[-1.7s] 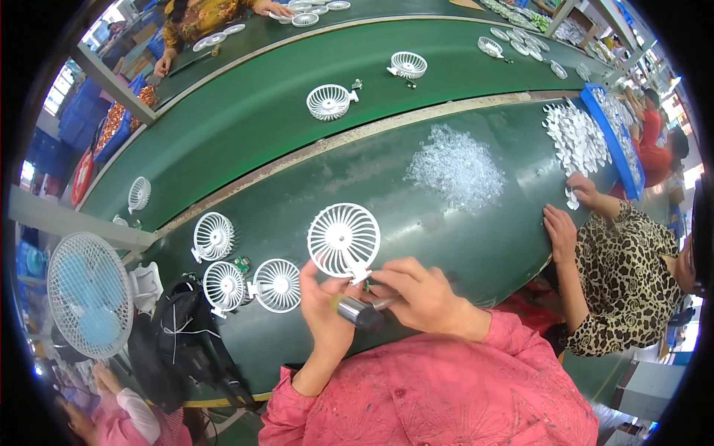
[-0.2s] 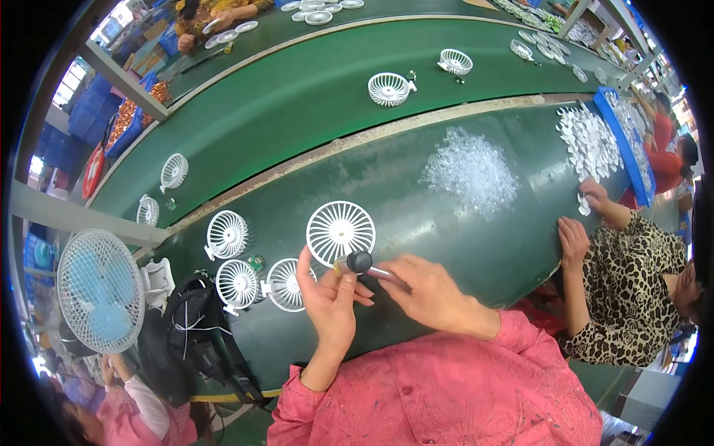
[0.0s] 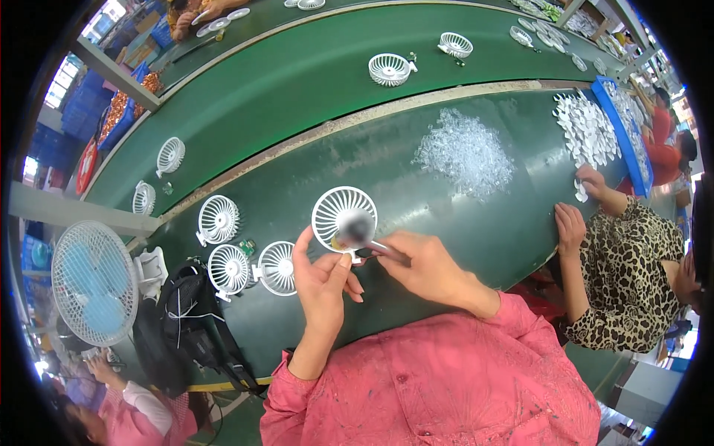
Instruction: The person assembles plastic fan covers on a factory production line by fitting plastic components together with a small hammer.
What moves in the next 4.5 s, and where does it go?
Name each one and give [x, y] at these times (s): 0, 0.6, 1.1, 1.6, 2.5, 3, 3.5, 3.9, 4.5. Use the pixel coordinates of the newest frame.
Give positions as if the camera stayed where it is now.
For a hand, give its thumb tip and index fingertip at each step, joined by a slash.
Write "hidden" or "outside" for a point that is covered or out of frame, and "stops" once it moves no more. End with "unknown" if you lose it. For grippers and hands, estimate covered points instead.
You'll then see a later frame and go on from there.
small hammer with yellow and black head: [374, 244] [365, 277] [388, 200] [407, 224] [420, 186] [404, 206] [408, 206] [399, 209] [398, 213]
white plastic fan cover: [344, 220] [354, 244] [352, 256] [356, 255] [355, 261] [371, 268] [365, 273] [356, 269] [179, 158]
left hand: [346, 256]/[314, 229] [362, 268]/[350, 242] [381, 276]/[378, 255] [373, 275]/[376, 254] [378, 272]/[352, 237] [384, 287]/[365, 242] [385, 288]/[361, 242] [380, 281]/[340, 235] [208, 173]/[195, 153]
right hand: [386, 259]/[380, 249] [386, 274]/[374, 260] [385, 223]/[400, 228] [420, 242]/[417, 226] [420, 207]/[423, 205] [400, 225]/[391, 235] [400, 230]/[387, 240] [388, 238]/[385, 235] [395, 235]/[395, 239]

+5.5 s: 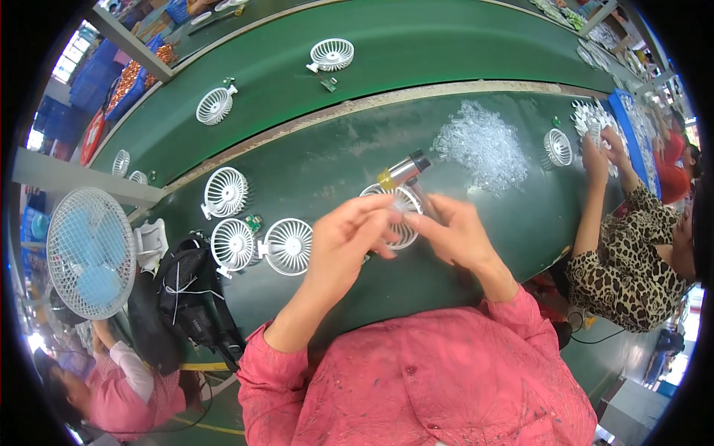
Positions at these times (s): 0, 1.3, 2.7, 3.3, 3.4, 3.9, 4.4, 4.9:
small hammer with yellow and black head: [415, 190] [385, 213] [369, 263] [372, 291] [372, 296] [388, 244] [369, 250] [379, 246]
white plastic fan cover: [392, 215] [349, 201] [350, 204] [370, 212] [372, 213] [344, 208] [339, 213] [363, 213]
left hand: [377, 214]/[387, 198] [358, 229]/[347, 226] [370, 250]/[356, 218] [371, 265]/[322, 214] [370, 268]/[323, 216] [354, 250]/[317, 215] [347, 249]/[311, 218] [365, 249]/[339, 218]
right hand: [408, 217]/[410, 218] [385, 249]/[386, 253] [392, 277]/[379, 249] [388, 280]/[377, 244] [386, 283]/[374, 250] [388, 262]/[383, 234] [382, 263]/[373, 238] [388, 259]/[382, 243]

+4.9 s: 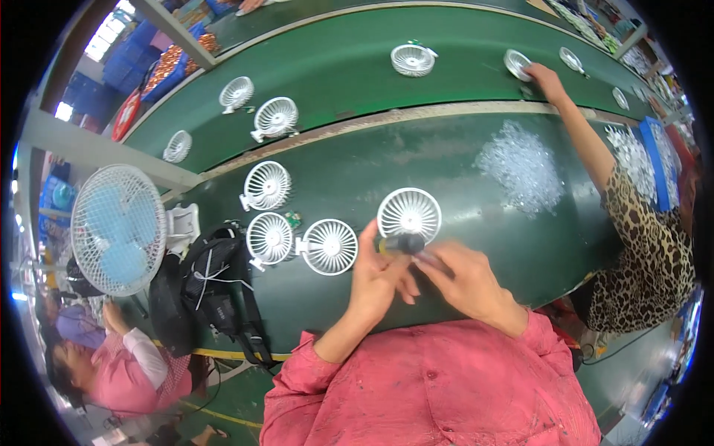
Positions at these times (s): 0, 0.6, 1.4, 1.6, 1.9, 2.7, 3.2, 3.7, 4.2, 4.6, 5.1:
small hammer with yellow and black head: [419, 252] [465, 183] [439, 208] [459, 209] [454, 226] [445, 157] [466, 177] [452, 200] [460, 202] [451, 204] [459, 211]
white plastic fan cover: [409, 219] [413, 237] [404, 248] [402, 247] [400, 249] [398, 252] [408, 251] [421, 260] [425, 257] [422, 244] [344, 68]
white plastic fan cover: [276, 117] [281, 116] [327, 206] stops
white plastic fan cover: [177, 146] [177, 146] [177, 146] [177, 146] [177, 146] [177, 146] [177, 146] [177, 146] [177, 146] [177, 146] [284, 87]
left hand: [404, 255]/[380, 222] [330, 132]/[322, 114] [411, 282]/[407, 256] [403, 281]/[413, 261] [404, 282]/[414, 263] [393, 270]/[372, 232] [411, 269]/[394, 224] [415, 285]/[409, 235] [417, 283]/[407, 230] [410, 265]/[388, 219] [306, 120]/[295, 92]
right hand: [427, 266]/[423, 250] [444, 212]/[449, 222] [440, 224]/[450, 225] [466, 228]/[463, 213] [464, 243]/[463, 236] [461, 174]/[461, 170] [455, 205]/[454, 198] [441, 224]/[432, 233] [444, 228]/[428, 234] [434, 230]/[432, 225] [447, 232]/[442, 233]

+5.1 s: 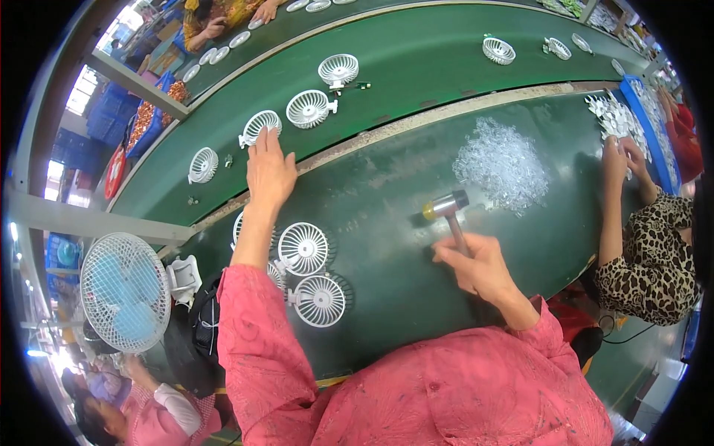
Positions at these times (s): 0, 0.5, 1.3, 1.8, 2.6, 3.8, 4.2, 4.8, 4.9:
small hammer with yellow and black head: [453, 225] [457, 212] [440, 209] [419, 206] [413, 220] [411, 260] [408, 268] [399, 288] [394, 295]
white plastic fan cover: [261, 128] [333, 148] [409, 242] [391, 242] [383, 242] [368, 242] [375, 246] [398, 241] [405, 242]
left hand: [289, 156]/[274, 130] [338, 164]/[333, 168] [389, 279]/[396, 266] [395, 269]/[410, 260] [393, 267]/[408, 258] [386, 267]/[385, 252] [388, 272]/[379, 258] [389, 261]/[410, 270] [388, 263]/[409, 270]
right hand: [444, 249]/[440, 250] [448, 235]/[437, 232] [437, 232]/[430, 245] [413, 233]/[410, 243] [406, 247]/[411, 245] [427, 286]/[423, 271] [427, 279]/[428, 268] [423, 290]/[413, 277] [422, 289]/[411, 277]

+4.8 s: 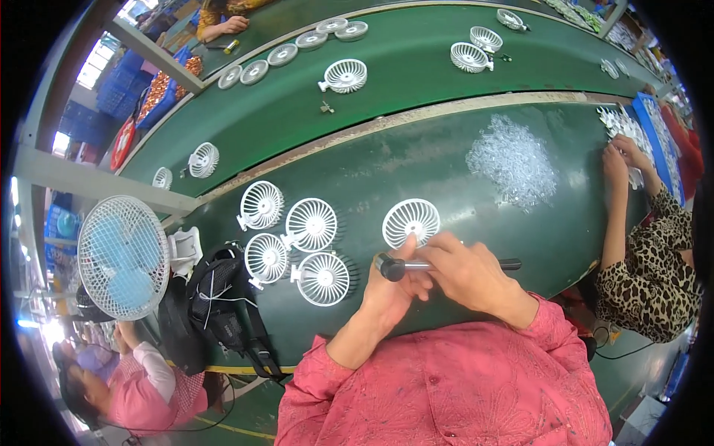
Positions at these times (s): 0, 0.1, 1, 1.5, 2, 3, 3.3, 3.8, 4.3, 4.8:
small hammer with yellow and black head: [413, 266] [408, 274] [483, 210] [481, 176] [464, 154] [452, 206] stops
white plastic fan cover: [411, 225] [415, 228] [420, 245] [416, 258] [411, 259] [430, 266] [429, 266] [435, 264] [416, 260] [409, 259]
left hand: [405, 239]/[424, 251] [405, 240]/[423, 250] [428, 271]/[429, 254] [417, 280]/[420, 265] [411, 274]/[413, 263] unknown
right hand: [437, 270]/[428, 257] [435, 269]/[426, 256] [488, 230]/[486, 208] [476, 191]/[483, 195] [474, 172]/[479, 171] [448, 227]/[443, 240] [449, 226]/[439, 241] [452, 225]/[443, 242] [442, 233]/[429, 236] [439, 229]/[439, 226]

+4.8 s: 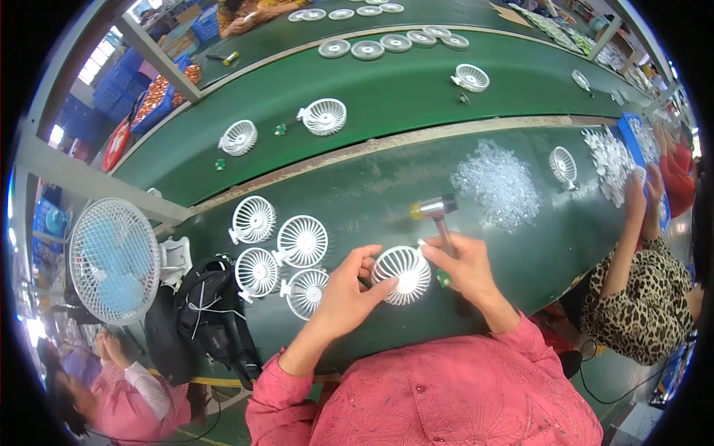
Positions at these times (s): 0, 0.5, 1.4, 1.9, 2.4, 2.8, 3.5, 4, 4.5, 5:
small hammer with yellow and black head: [441, 226] [444, 233] [469, 201] [439, 205] [425, 251] [421, 265] [400, 297] [402, 316] [396, 316] [431, 264]
white plastic fan cover: [400, 274] [211, 151] [223, 152] stops
white plastic fan cover: [325, 116] [325, 116] [411, 189] [411, 252] [372, 244] [382, 247] [384, 240] [389, 243] [407, 246] [386, 236]
left hand: [396, 283]/[381, 250] [223, 162]/[211, 146] [428, 211]/[418, 208] [373, 264]/[372, 246] [371, 266]/[377, 264] [381, 271]/[378, 265] [393, 287]/[382, 257] [394, 288]/[360, 253] [402, 304]/[351, 251] [380, 274]/[351, 244]
right hand: [427, 249]/[428, 246] [437, 252]/[436, 260] [455, 219]/[442, 214] [436, 221]/[430, 241] [413, 274]/[412, 273] [411, 294]/[407, 290] [415, 307]/[403, 281] [414, 302]/[405, 276] [409, 309]/[400, 282] [417, 281]/[419, 270]

